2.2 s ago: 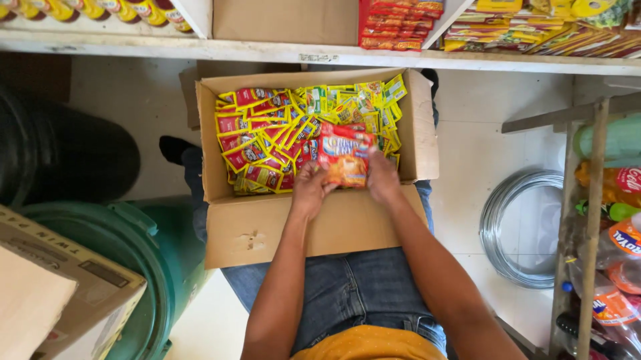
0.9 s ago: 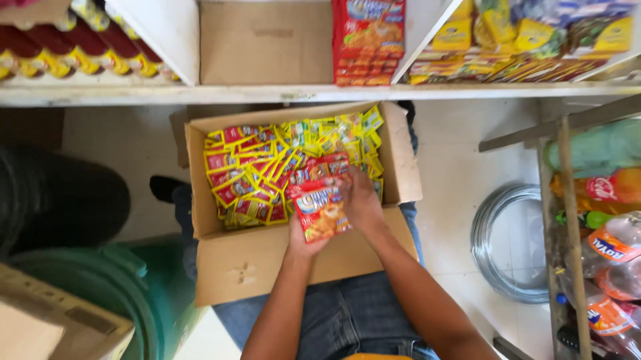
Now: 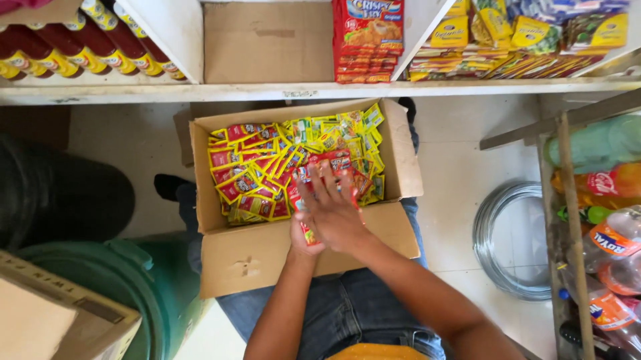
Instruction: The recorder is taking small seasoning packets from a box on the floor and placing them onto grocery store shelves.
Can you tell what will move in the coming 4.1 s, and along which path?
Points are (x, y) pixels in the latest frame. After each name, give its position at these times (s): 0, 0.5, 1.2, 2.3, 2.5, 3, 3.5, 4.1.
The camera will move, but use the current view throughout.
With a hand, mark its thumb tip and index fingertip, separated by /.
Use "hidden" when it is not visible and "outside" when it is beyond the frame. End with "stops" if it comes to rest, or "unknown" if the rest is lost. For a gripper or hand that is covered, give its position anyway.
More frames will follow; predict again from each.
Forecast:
red Crispy Fry packet: (322, 210) (316, 205) (334, 189) (348, 81) (357, 42) (357, 22) hidden hidden
left hand: (302, 199)/(321, 179) (290, 191)/(318, 180) (304, 181)/(308, 190) (321, 93)/(319, 82) (325, 50)/(325, 40) (332, 12)/(330, 13) (333, 18)/(332, 10) (337, 14)/(333, 1)
right hand: (299, 216)/(299, 178) (339, 183)/(343, 171) (357, 171)/(357, 184) (375, 108)/(382, 94) (387, 57)/(394, 40) (382, 11)/outside (342, 30)/(347, 16) (348, 22)/(346, 9)

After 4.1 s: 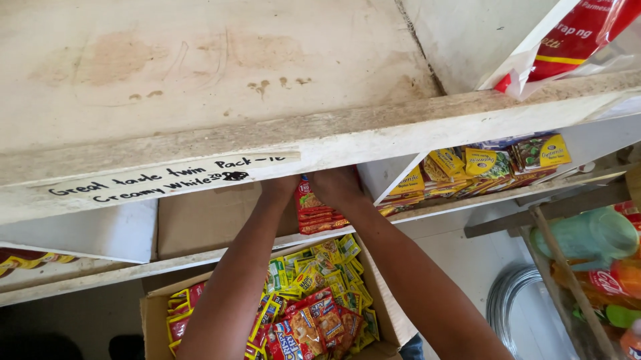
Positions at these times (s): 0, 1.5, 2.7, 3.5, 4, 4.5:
red Crispy Fry packet: (295, 338) (295, 338) (302, 319) outside outside outside
left hand: (297, 154)/(291, 143) (298, 350)/(298, 344) (280, 315)/(282, 318) outside/(271, 348) outside/(300, 357) outside/(306, 352)
right hand: (308, 168)/(305, 155) outside (316, 309)/(324, 299) outside/(334, 341) outside/(290, 349) (338, 336)/(343, 335)

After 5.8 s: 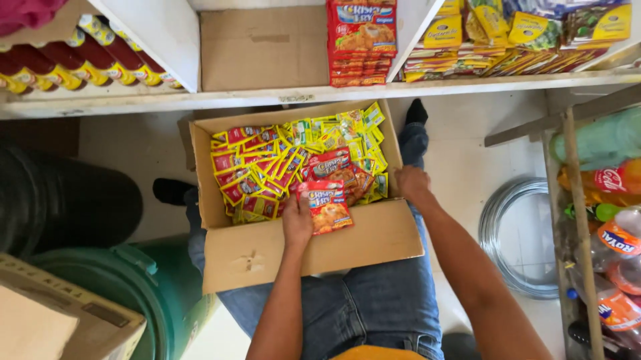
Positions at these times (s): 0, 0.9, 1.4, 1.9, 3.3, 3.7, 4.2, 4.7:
red Crispy Fry packet: (325, 206) (332, 204) (322, 207) (319, 218) (353, 141) (374, 52) (374, 32) (373, 26)
left hand: (303, 191)/(304, 191) (305, 189)/(317, 190) (311, 192)/(333, 184) (293, 206)/(322, 180) (329, 148)/(326, 138) (344, 58)/(339, 48) (346, 38)/(340, 27) (350, 29)/(340, 11)
right hand: (395, 169)/(404, 176) (349, 174)/(351, 181) (340, 185)/(357, 162) (303, 228)/(306, 188) (388, 151)/(384, 147) (401, 87)/(413, 59) (405, 61)/(408, 54) (393, 69)/(396, 60)

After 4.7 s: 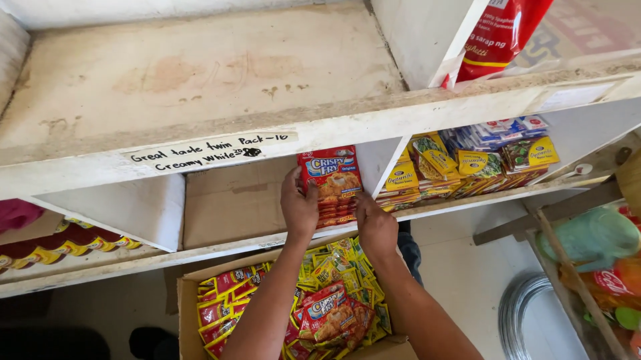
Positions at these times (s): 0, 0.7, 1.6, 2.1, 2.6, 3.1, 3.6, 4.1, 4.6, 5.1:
red Crispy Fry packet: (332, 175) (329, 176) (330, 198) stops
red Crispy Fry packet: (327, 312) (327, 312) (327, 312) (327, 312) (327, 312) (322, 300) (321, 310) (333, 355) outside outside
left hand: (312, 181)/(301, 168) (307, 180)/(302, 171) (306, 309)/(310, 313) (313, 341)/(311, 334) (312, 323)/(314, 324) (320, 308)/(313, 309) (309, 301)/(315, 307) (313, 336)/(317, 326) (307, 359)/(329, 338) outside
right hand: (358, 207)/(358, 198) (315, 182)/(322, 156) (317, 316)/(314, 310) (318, 357)/(316, 342) (324, 340)/(323, 333) (345, 295)/(347, 292) (341, 298)/(347, 299) (350, 303)/(356, 312) outside/(307, 345) (333, 358)/(339, 323)

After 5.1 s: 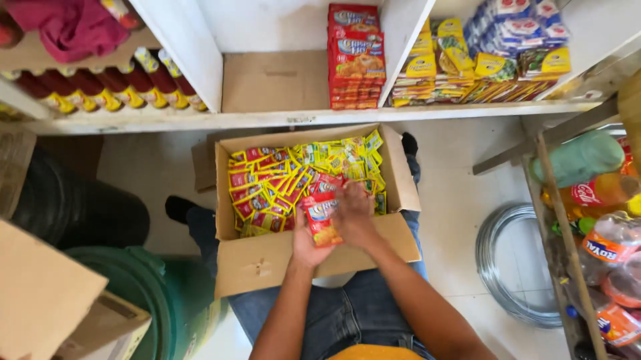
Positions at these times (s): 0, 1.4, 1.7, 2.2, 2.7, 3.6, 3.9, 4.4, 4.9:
red Crispy Fry packet: (325, 218) (338, 167) (350, 90) (356, 31) hidden hidden (359, 13) stops
left hand: (298, 207)/(326, 199) (322, 182)/(313, 169) (332, 112)/(320, 96) (334, 44)/(327, 39) (330, 61)/(331, 56) (330, 54)/(330, 51) (313, 99)/(312, 97) (324, 217)/(324, 215) (322, 208)/(323, 207)
right hand: (332, 212)/(341, 188) (359, 188)/(354, 188) (372, 133)/(371, 130) (370, 63)/(368, 60) (365, 65)/(364, 57) (354, 73)/(353, 62) (353, 132)/(351, 127) (334, 225)/(332, 223) (332, 217)/(332, 216)

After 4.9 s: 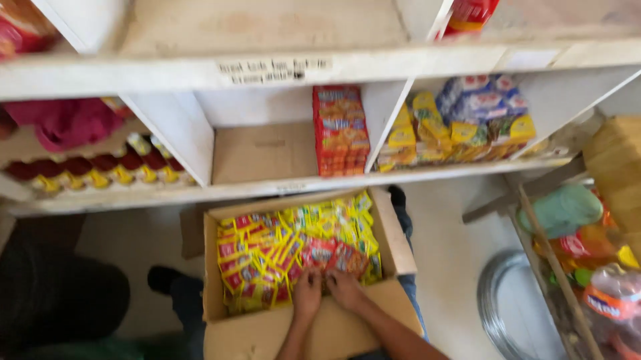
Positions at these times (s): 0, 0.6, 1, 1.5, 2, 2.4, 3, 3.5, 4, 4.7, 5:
red Crispy Fry packet: (319, 254) (325, 256) (327, 257) (318, 264) (329, 281) (313, 294) (324, 285) (312, 288) (322, 296) (329, 290) (319, 297)
left hand: (317, 270)/(318, 269) (314, 265)/(309, 261) (317, 262)/(308, 257) (296, 270)/(306, 265) (300, 286)/(319, 268) (300, 290)/(315, 273) (295, 293)/(309, 266) (300, 282)/(317, 267) (297, 291)/(317, 269) (305, 284)/(324, 267) (296, 284)/(317, 266)
right hand: (327, 279)/(328, 277) (349, 264)/(347, 262) (346, 259)/(346, 255) (334, 259)/(331, 263) (302, 297)/(301, 266) (303, 307)/(305, 268) (293, 308)/(294, 271) (311, 287)/(313, 258) (297, 306)/(296, 270) (305, 305)/(305, 270) (303, 309)/(300, 274)

